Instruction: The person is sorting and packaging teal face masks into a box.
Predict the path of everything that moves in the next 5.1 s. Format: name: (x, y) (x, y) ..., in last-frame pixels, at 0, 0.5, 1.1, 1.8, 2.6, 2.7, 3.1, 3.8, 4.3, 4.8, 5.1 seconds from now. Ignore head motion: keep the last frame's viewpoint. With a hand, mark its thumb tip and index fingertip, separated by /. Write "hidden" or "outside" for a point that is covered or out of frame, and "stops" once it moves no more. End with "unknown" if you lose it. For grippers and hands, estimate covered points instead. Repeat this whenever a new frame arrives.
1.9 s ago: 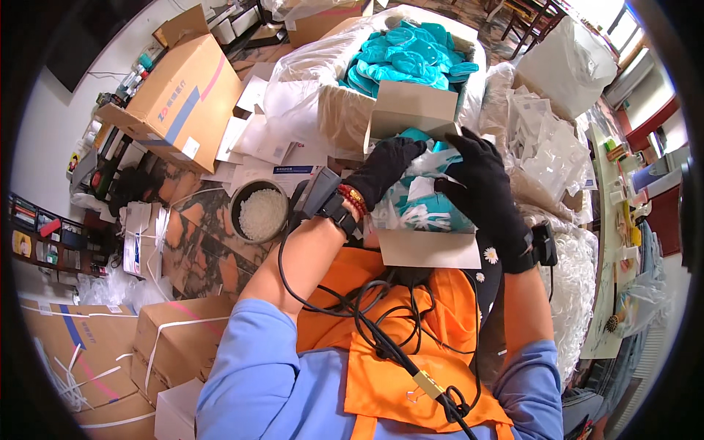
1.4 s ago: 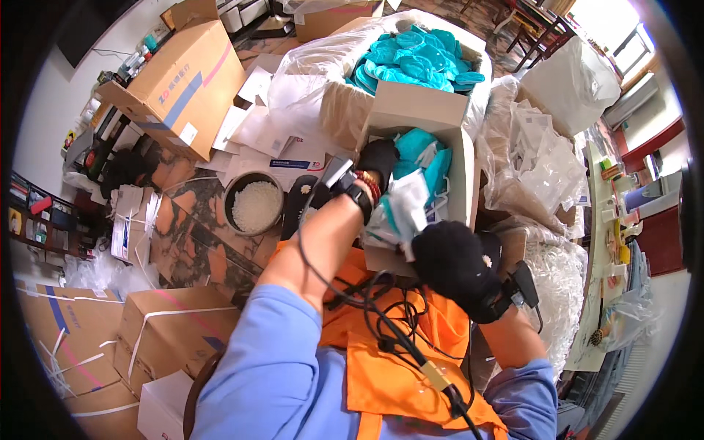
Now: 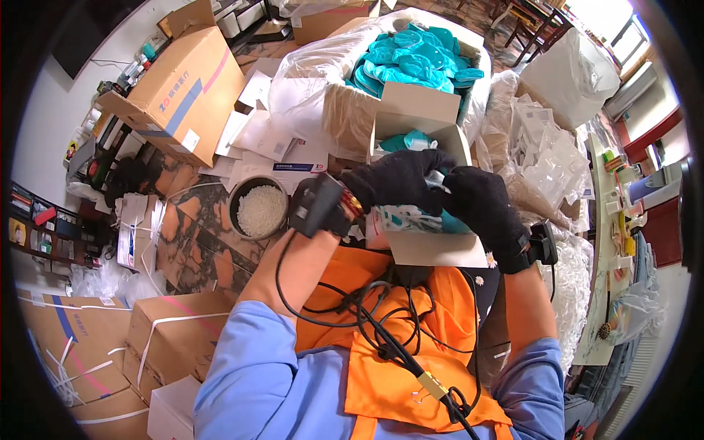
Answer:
bunch of clear plastic mask wrappers: (420, 209) (449, 173) (456, 177) (462, 173) (553, 166) (562, 163) (579, 149) hidden hidden hidden hidden
stack of teal face masks: (424, 218) (432, 186) (434, 188) (415, 185) (417, 148) (413, 142) (392, 93) (450, 147) stops
bunch of clear plastic mask wrappers: hidden hidden hidden hidden hidden hidden hidden hidden (430, 227) (428, 217) (431, 198)
left hand: (443, 208)/(452, 169) (420, 149)/(422, 139) (413, 153)/(426, 147) (384, 141)/(407, 128) (415, 160)/(416, 152) (408, 151)/(409, 148) (379, 125)/(384, 112) (413, 240)/(421, 226) (416, 222)/(426, 198) (396, 216)/(409, 198) (412, 193)/(416, 179)
right hand: (440, 196)/(444, 179) (456, 207)/(472, 172) (475, 197)/(480, 179) (495, 191)/(495, 192) (572, 195)/(577, 176) (574, 201)/(587, 181) (574, 187)/(587, 172) (446, 254)/(450, 225) (410, 262)/(421, 256) (427, 245)/(435, 233) (440, 207)/(451, 177)

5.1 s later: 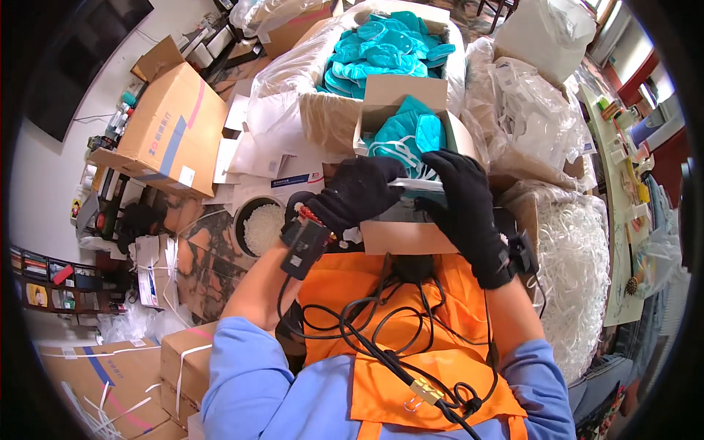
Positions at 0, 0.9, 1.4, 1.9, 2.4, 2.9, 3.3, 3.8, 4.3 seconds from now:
bunch of clear plastic mask wrappers: (418, 189) (417, 200) (414, 208) (407, 197) (430, 193) (443, 154) (452, 150) (515, 131) (493, 144)
stack of teal face masks: (420, 196) (423, 211) (414, 212) (420, 204) (427, 196) (439, 158) (439, 154) (411, 172) (402, 175)
left hand: (398, 188)/(401, 172) (415, 184)/(419, 183) (411, 177)/(414, 164) (402, 165)/(402, 163) (422, 155)/(422, 146) (400, 156)/(405, 151) (396, 165)/(399, 160) (383, 164)/(374, 159) (367, 155)/(358, 152)
right hand: (428, 197)/(432, 164) (418, 192)/(416, 185) (416, 187)/(413, 181) (410, 225)/(409, 217) (460, 170)/(469, 170) (485, 178)/(483, 153) (490, 172)/(487, 161) (543, 161)/(543, 151) (535, 161)/(531, 151)

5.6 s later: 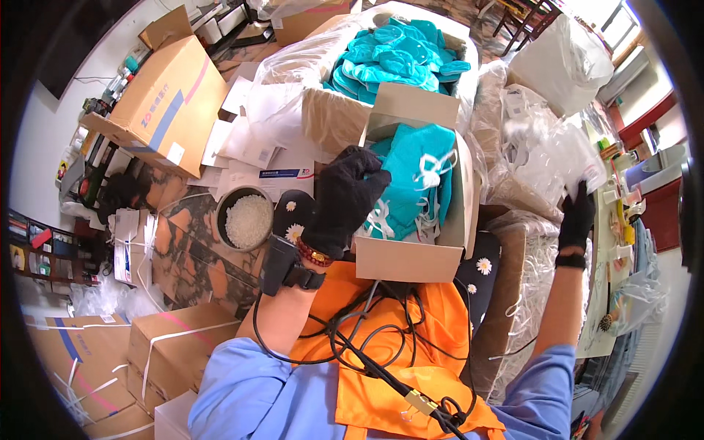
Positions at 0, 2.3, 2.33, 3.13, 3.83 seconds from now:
stack of teal face masks: (414, 176) (434, 194) (433, 194) (455, 188) (427, 196)
left hand: (387, 178)/(381, 172) (416, 188)/(416, 170) (413, 187)/(414, 171) (415, 207)/(415, 197) (415, 179)/(415, 166)
right hand: (573, 195)/(584, 177) (448, 192)/(458, 171) (447, 192)/(458, 171) (470, 193)/(468, 173) (469, 178)/(457, 184)

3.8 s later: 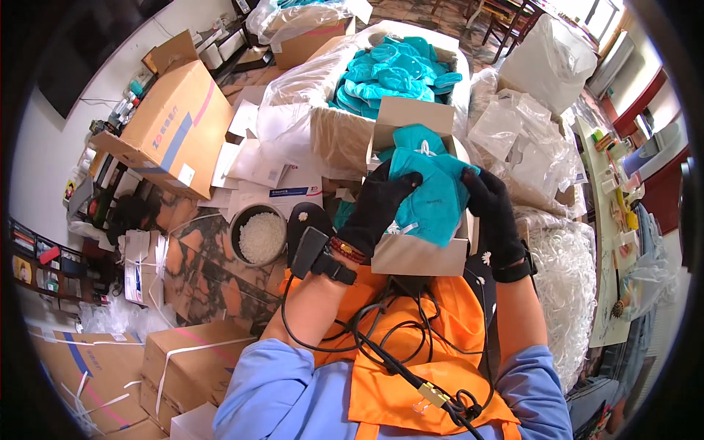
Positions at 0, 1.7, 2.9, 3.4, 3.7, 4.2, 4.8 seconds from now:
stack of teal face masks: (431, 195) (499, 186) (531, 178) (534, 193) (550, 210) (549, 241) (451, 304)
left hand: (419, 179)/(418, 169) (389, 181)/(388, 176) (432, 221)/(437, 220) (438, 237)/(442, 245) (429, 243)/(423, 257) (425, 270)/(414, 277) (419, 278)/(421, 267)
right hand: (467, 175)/(457, 182) (499, 189)/(494, 179) (531, 183)/(532, 171) (532, 199)/(536, 184) (547, 212)/(546, 197) (545, 240)/(545, 225) (448, 328)/(433, 278)

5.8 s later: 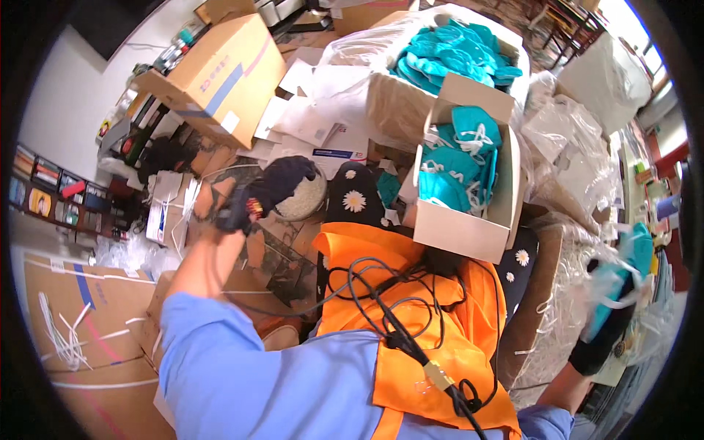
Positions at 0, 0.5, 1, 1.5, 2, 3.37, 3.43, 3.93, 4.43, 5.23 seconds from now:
stack of teal face masks: (618, 280) (533, 178) (562, 171) (557, 176) (543, 180) (589, 212) (593, 220) (486, 314) (528, 276) (564, 271)
left hand: (312, 184)/(320, 178) (332, 150)/(327, 134) (452, 178)/(473, 215) (460, 217)/(469, 223) (465, 218)/(475, 227) (448, 255)/(453, 248) (440, 251)/(444, 242) (451, 244)/(455, 240) (451, 289)/(468, 277) (287, 184)/(289, 181)
right hand: (623, 275)/(618, 256) (544, 171)/(537, 156) (582, 157)/(555, 147) (574, 168)/(558, 157) (557, 172)/(543, 164) (598, 208)/(594, 198) (600, 215)/(596, 204) (503, 317)/(495, 265) (534, 274)/(511, 248) (580, 274)/(584, 258)

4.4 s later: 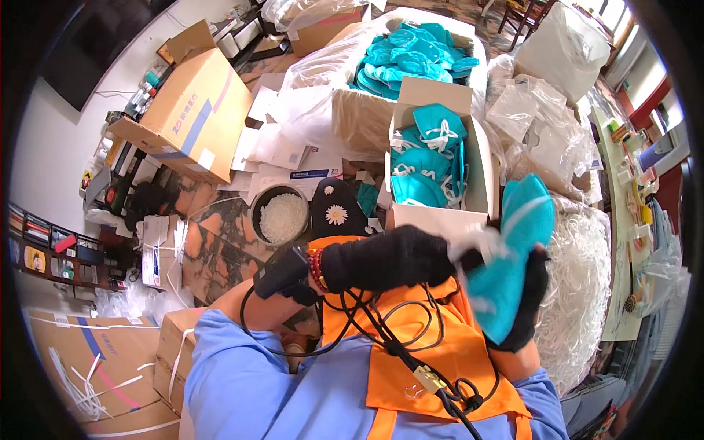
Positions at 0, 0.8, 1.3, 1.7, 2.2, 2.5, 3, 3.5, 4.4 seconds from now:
stack of teal face masks: (510, 255) (550, 243) (505, 199) (490, 204) (432, 251) (433, 263) (436, 263) (425, 225) (395, 187)
left hand: (438, 282)/(453, 267) (270, 211)/(272, 208) (314, 177)/(316, 176) (472, 203)/(456, 224) (434, 255)/(453, 212) (435, 252)/(453, 227) (457, 222)/(450, 213) (447, 174)/(429, 173) (422, 129)/(419, 124)
right hand: (515, 251)/(489, 232) (566, 242)/(568, 226) (524, 189)/(509, 183) (509, 198)/(495, 190) (473, 237)/(508, 175) (449, 266)/(450, 226) (452, 242)/(456, 216) (461, 238)/(464, 229) (469, 194)/(491, 176)

